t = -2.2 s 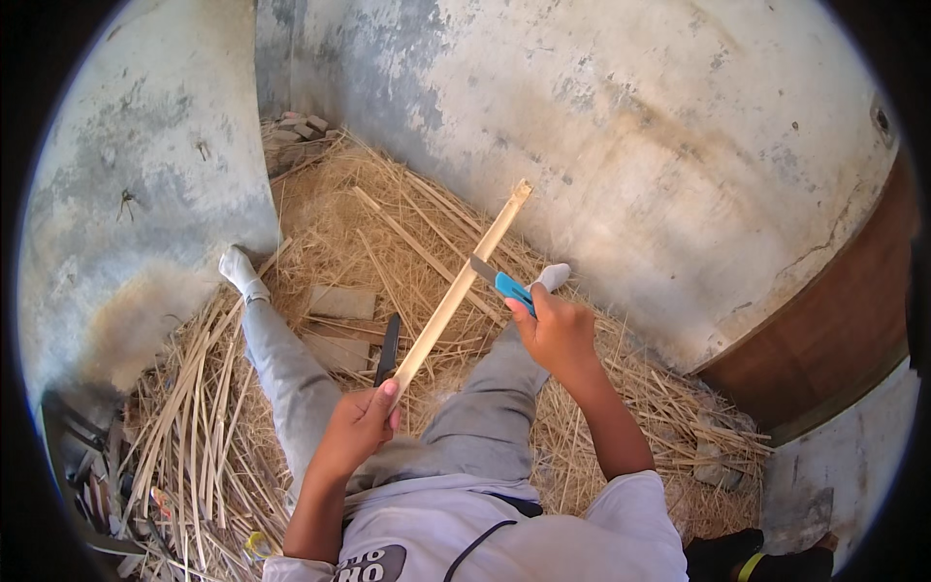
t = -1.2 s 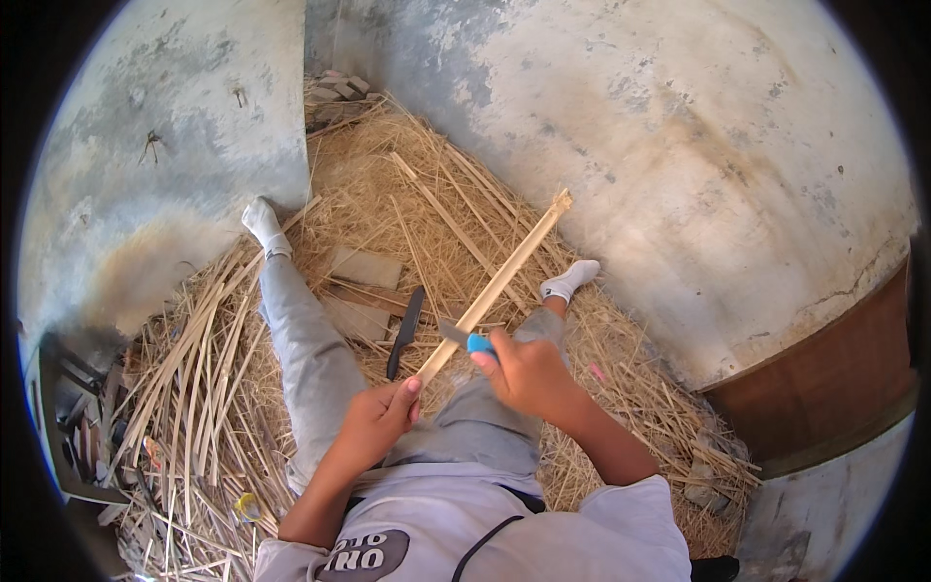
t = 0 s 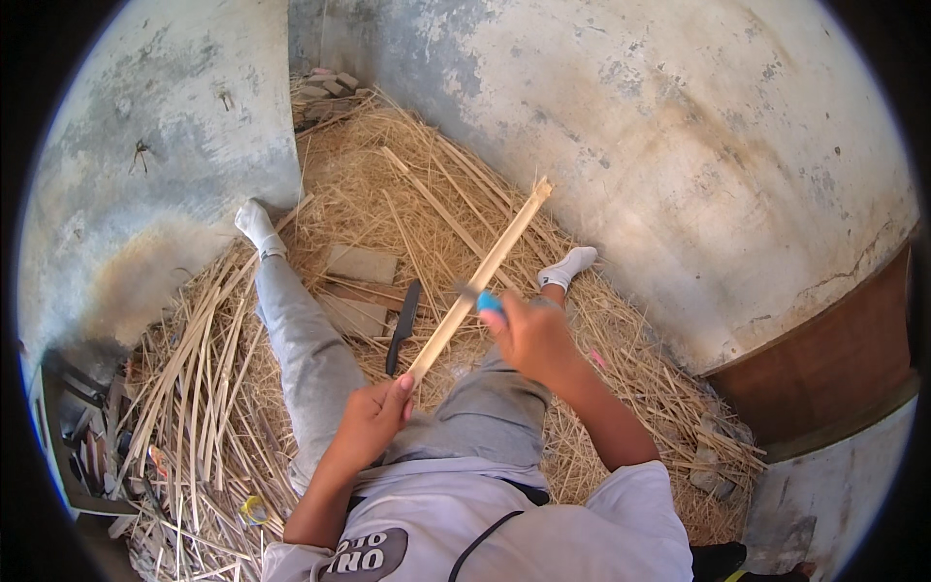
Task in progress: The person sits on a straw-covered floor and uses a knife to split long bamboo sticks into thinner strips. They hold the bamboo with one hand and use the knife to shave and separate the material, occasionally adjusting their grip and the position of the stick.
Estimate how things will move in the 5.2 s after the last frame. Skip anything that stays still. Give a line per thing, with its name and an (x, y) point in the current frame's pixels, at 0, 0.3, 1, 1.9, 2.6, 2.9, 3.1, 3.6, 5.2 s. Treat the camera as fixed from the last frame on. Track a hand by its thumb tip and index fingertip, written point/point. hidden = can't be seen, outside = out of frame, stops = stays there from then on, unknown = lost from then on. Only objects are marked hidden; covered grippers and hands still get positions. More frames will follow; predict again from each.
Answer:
long flat bamboo strip: (438, 342) (453, 356) (452, 353) (423, 372) (330, 362) (315, 354) (298, 356) (217, 296) (198, 309)
blue utility knife: (487, 303) (571, 227) (537, 277) (566, 264) (448, 310) (451, 342) (453, 361) stops
large black knife: (403, 324) (403, 324) (403, 324) (403, 324) (403, 324) (403, 324) (409, 319) (424, 311) (381, 324)
left hand: (408, 376)/(404, 418) (421, 391)/(410, 431) (418, 390)/(411, 431) (404, 397)/(387, 412) (325, 375)/(311, 391) (313, 362)/(298, 375) (293, 358)/(281, 366) (282, 307)/(273, 309) (268, 313)/(252, 317)
right hand: (487, 316)/(508, 317) (563, 237)/(580, 246) (536, 291)/(555, 291) (562, 277)/(580, 280) (446, 317)/(459, 323) (412, 350)/(426, 350) (382, 354)/(398, 361) (403, 326)/(409, 339) (364, 349)/(372, 359)

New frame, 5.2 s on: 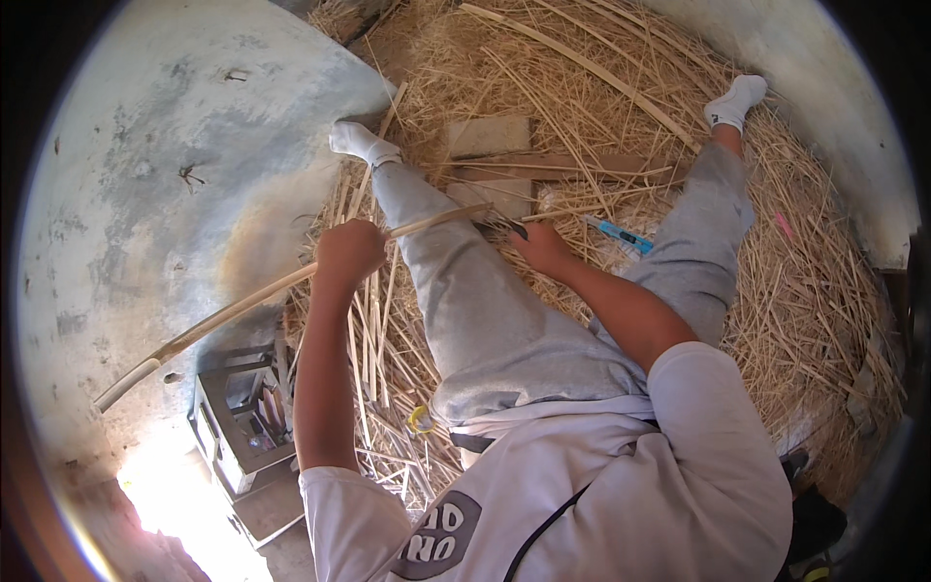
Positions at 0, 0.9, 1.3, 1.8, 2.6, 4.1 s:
long flat bamboo strip: (305, 272) (309, 286) (311, 292) (313, 293) (461, 228) (472, 309)
large black knife: (511, 224) (507, 229) (502, 231) (512, 212) (527, 232) (498, 300)
left hand: (383, 241)/(368, 250) (385, 251)/(373, 261) (384, 252)/(373, 260) (388, 253)/(377, 262) (463, 251)/(457, 258) (556, 272)/(542, 257)
right hand: (511, 237)/(524, 243) (514, 242)/(531, 250) (510, 239)/(522, 253) (518, 232)/(530, 242) (557, 241)/(573, 244) (597, 208)/(618, 195)

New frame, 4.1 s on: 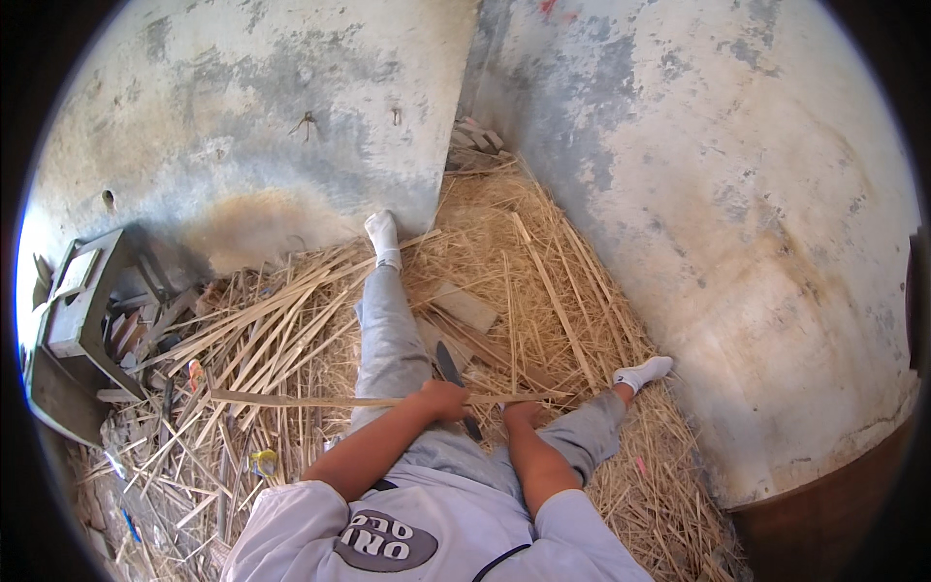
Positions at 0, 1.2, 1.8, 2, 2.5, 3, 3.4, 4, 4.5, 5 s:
long flat bamboo strip: (390, 403) (385, 407) (377, 409) (373, 409) (374, 413) (458, 357) (463, 341) (460, 345) (458, 353) (461, 365)
blue utility knife: hidden (525, 388) (521, 392) (516, 391) (520, 382) (495, 350) (462, 354) (462, 355) (473, 354) (496, 357)
left hand: (471, 415)/(463, 402) (455, 394)/(453, 391) (461, 382)/(453, 383) (457, 382)/(451, 383) (456, 373)/(449, 375) (452, 361)/(447, 367) (446, 354)/(442, 362) (447, 354)/(441, 360) (450, 357)/(446, 366) (456, 366)/(450, 372)
right hand: (509, 401)/(528, 401) (522, 390)/(524, 398) (518, 395)/(517, 400) (512, 394)/(512, 400) (517, 384)/(519, 385) (492, 353)/(493, 354) (457, 360)/(466, 364) (458, 360)/(462, 361) (467, 358)/(471, 361) (491, 356)/(495, 371)

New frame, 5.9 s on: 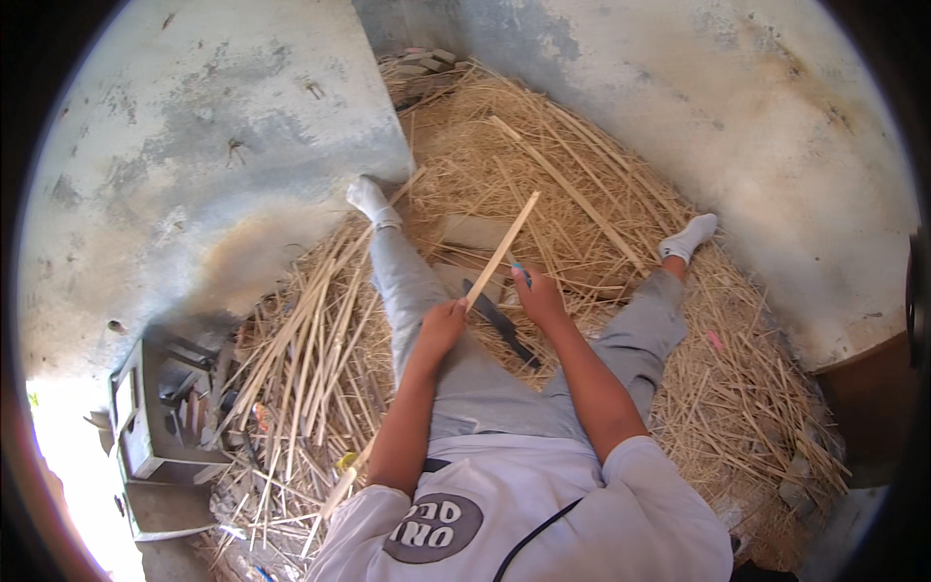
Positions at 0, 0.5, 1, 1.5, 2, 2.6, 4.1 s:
long flat bamboo strip: (471, 298) (468, 284) (468, 296) (470, 299) (437, 325) (451, 298) (468, 325)
blue utility knife: (521, 271) (475, 295) (493, 281) (507, 275) (499, 281) (489, 287) (553, 276)
left hand: (463, 300)/(462, 316) (456, 297)/(453, 311) (459, 300)/(454, 311) (457, 304)/(453, 316) (428, 334)/(431, 346) (447, 310)/(446, 322) (465, 332)/(449, 343)
right hand: (516, 269)/(521, 280) (475, 298)/(486, 298) (489, 287)/(499, 290) (506, 278)/(516, 287) (572, 254)/(566, 272) (485, 289)/(498, 296) (550, 271)/(559, 295)

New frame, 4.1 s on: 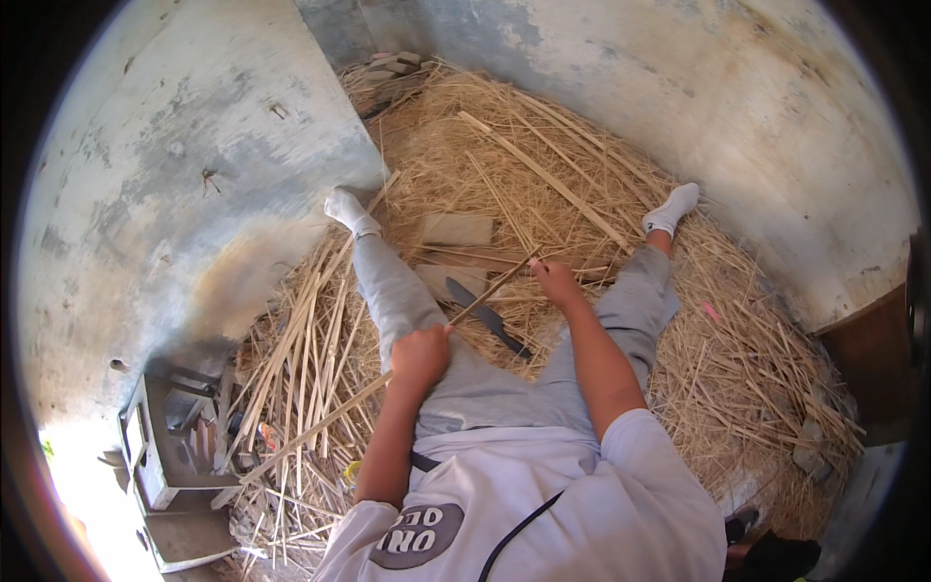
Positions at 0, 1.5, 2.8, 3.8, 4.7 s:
long flat bamboo strip: (452, 323) (433, 315) (444, 322) (429, 306) (446, 318)
blue utility knife: (535, 263) (458, 298) hidden (452, 295) (451, 297)
left hand: (449, 330)/(436, 342) (436, 319)/(426, 324) (448, 328)/(434, 334) (434, 314)/(424, 325) (451, 327)/(437, 338)
right hand: (532, 259)/(544, 283) (452, 303)/(465, 305) (538, 239)/(538, 258) (450, 304)/(465, 300) (536, 246)/(540, 257)

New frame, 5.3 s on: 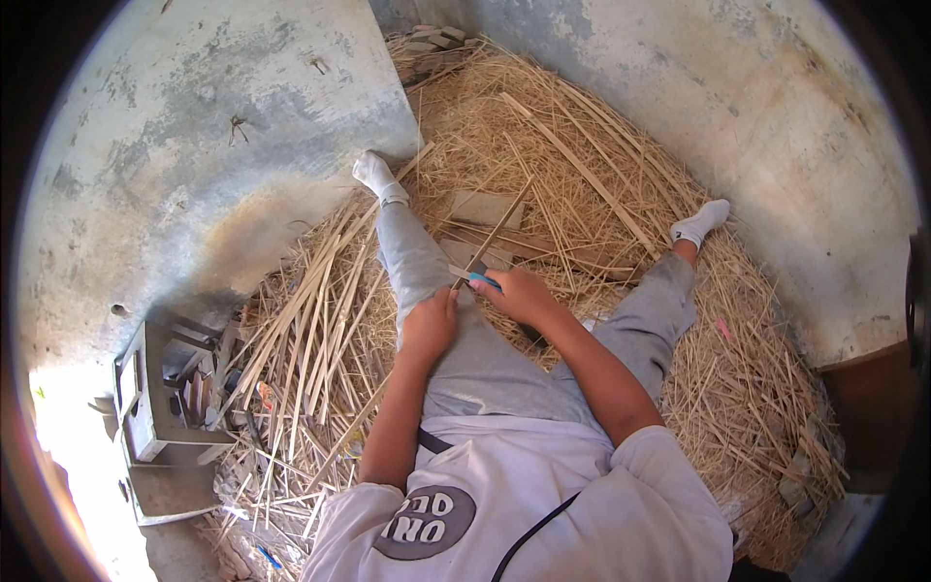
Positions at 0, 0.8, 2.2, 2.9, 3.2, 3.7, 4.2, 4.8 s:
long flat bamboo strip: (458, 284) (474, 299) (463, 290) (477, 306) (471, 299) (458, 296) stops
left hand: (456, 294)/(450, 301) (470, 308)/(459, 313) (459, 295)/(454, 306) (473, 314)/(459, 320) (467, 305)/(453, 312) (458, 301)/(445, 308) stops
right hand: (476, 284)/(492, 288) (551, 248)/(560, 265) (477, 286)/(496, 297) (560, 254)/(566, 279) (527, 261)/(536, 283) (480, 291)/(500, 305) (481, 288)/(501, 296) (483, 287)/(501, 292)

